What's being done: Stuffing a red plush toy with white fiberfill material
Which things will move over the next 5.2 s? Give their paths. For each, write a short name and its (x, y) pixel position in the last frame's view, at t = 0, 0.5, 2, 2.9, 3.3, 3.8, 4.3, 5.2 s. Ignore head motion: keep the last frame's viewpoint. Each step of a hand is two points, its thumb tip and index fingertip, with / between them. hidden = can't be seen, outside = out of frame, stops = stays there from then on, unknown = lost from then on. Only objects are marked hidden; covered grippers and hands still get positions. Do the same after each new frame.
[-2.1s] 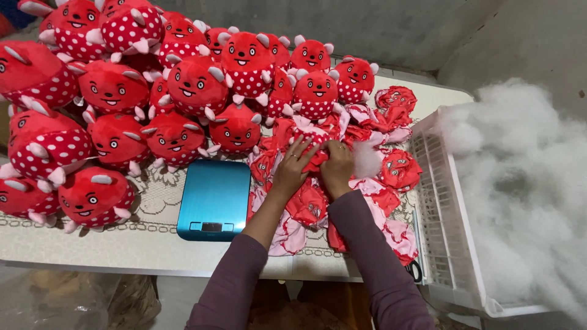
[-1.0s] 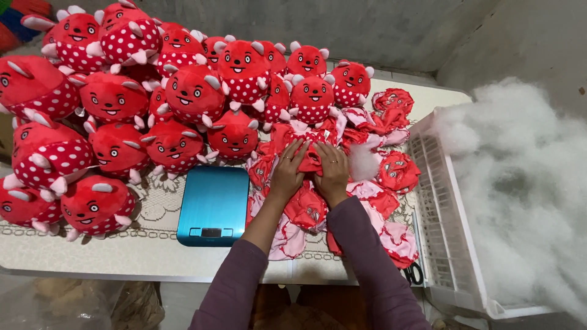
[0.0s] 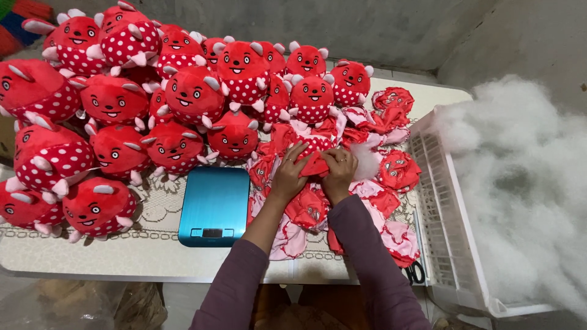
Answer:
red polka-dot plush toy shell: (315, 156) (312, 155) (309, 158) (310, 161) (310, 161) (310, 162) (309, 159) (300, 156)
small ball of white fiberfill: (365, 163) (365, 163) (365, 163) (365, 163) (365, 163) (365, 163) (365, 163) (347, 164)
left hand: (312, 165)/(315, 155) (304, 162)/(308, 152) (299, 161)/(304, 159) (305, 162)/(311, 159) (306, 162)/(312, 157) (303, 165)/(308, 155) (313, 168)/(319, 154) (341, 160)/(352, 142)
right hand: (323, 154)/(320, 155) (317, 157)/(315, 150) (315, 160)/(313, 157) (315, 159)/(314, 152) (316, 158)/(317, 157) (316, 160)/(312, 153) (316, 160)/(317, 152) (346, 157)/(346, 152)

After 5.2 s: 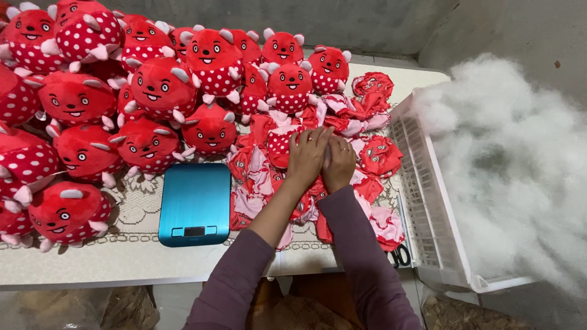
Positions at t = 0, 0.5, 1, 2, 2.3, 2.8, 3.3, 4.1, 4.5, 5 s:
small ball of white fiberfill: (327, 152) (325, 149) (321, 148) (347, 152) stops
left hand: (322, 148)/(332, 129) (319, 145)/(321, 136) (317, 138)/(314, 139) (296, 150)/(296, 135) (287, 160)/(289, 132) (284, 146)/(278, 140) (288, 151)/(292, 138) (287, 152)/(291, 139) (288, 156)/(286, 129) (292, 159)/(292, 136)
right hand: (327, 145)/(327, 140) (327, 146)/(331, 140) (326, 140)/(325, 135) (297, 149)/(290, 131) (307, 137)/(302, 129) (290, 152)/(283, 144) (297, 146)/(296, 135) (296, 139)/(294, 137) (300, 140)/(292, 130) (294, 137)/(292, 132)

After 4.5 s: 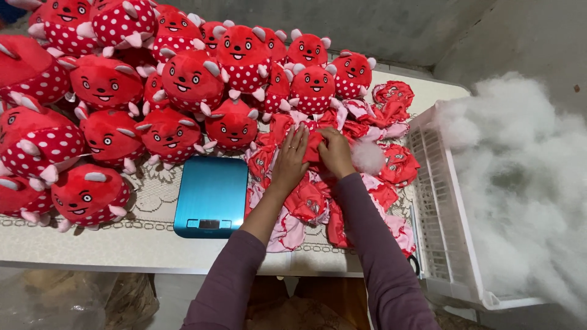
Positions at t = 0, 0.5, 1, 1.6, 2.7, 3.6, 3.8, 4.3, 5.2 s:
left hand: (308, 158)/(308, 130) (311, 161)/(315, 138) (310, 157)/(316, 146) (307, 157)/(318, 151) (296, 155)/(305, 144) (311, 163)/(313, 155) (305, 162)/(311, 155) (303, 158)/(314, 148) (300, 163)/(309, 142)
right hand: (320, 143)/(314, 132) (314, 138)/(313, 134) (315, 143)/(318, 137) (320, 146)/(325, 141) (325, 153)/(317, 136) (321, 149)/(324, 152) (318, 151)/(316, 145) (317, 150)/(313, 137) (321, 155)/(317, 145)

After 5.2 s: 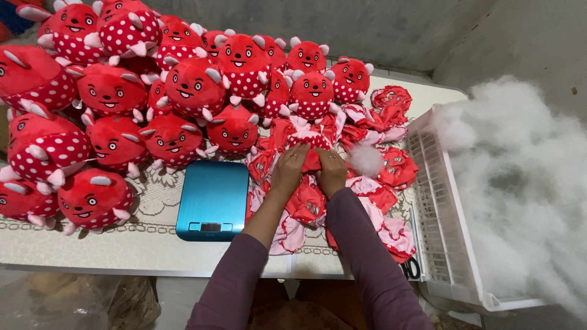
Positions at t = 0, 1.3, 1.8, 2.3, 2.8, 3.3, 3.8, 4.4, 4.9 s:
left hand: (299, 166)/(308, 145) (306, 165)/(309, 164) (311, 168)/(310, 162) (300, 170)/(307, 148) (306, 162)/(313, 154) (302, 163)/(309, 153) (300, 163)/(306, 150) (305, 164)/(308, 154) (313, 174)/(312, 142)

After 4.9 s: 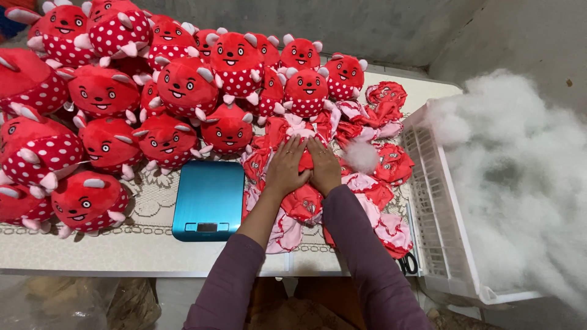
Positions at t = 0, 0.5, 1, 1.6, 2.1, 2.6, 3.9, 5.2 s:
small ball of white fiberfill: (360, 157) (360, 157) (343, 148) (341, 153) (339, 154) (338, 157) (359, 157) (359, 157)
left hand: (309, 172)/(307, 141) (302, 165)/(307, 138) (334, 158)/(340, 127) (335, 153)/(341, 136) (335, 147)/(338, 137) (331, 151)/(329, 151) (310, 170)/(305, 136) (306, 160)/(312, 145)
right hand: (310, 167)/(306, 140) (335, 148)/(344, 121) (346, 159)/(347, 138) (348, 149)/(347, 139) (338, 147)/(341, 132) (341, 149)/(344, 146) (327, 149)/(322, 141) (313, 143)/(317, 137)

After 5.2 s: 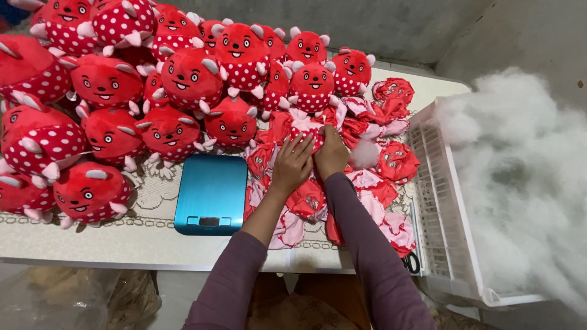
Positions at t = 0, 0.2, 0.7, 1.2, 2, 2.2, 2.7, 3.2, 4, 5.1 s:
left hand: (310, 156)/(316, 141) (304, 159)/(317, 135) (306, 156)/(306, 134) (309, 159)/(315, 140) (308, 157)/(311, 145) (311, 158)/(313, 146) (298, 155)/(306, 140) (305, 152)/(314, 140) (318, 164)/(325, 149) (308, 150)/(309, 149)
right hand: (317, 139)/(322, 133) (331, 140)/(329, 128) (311, 147)/(310, 142) (316, 133)/(312, 118) (315, 141)/(312, 123) (315, 137)/(308, 131) (310, 146)/(306, 136) (323, 140)/(323, 123) (328, 151)/(325, 129) (351, 154)/(374, 128)

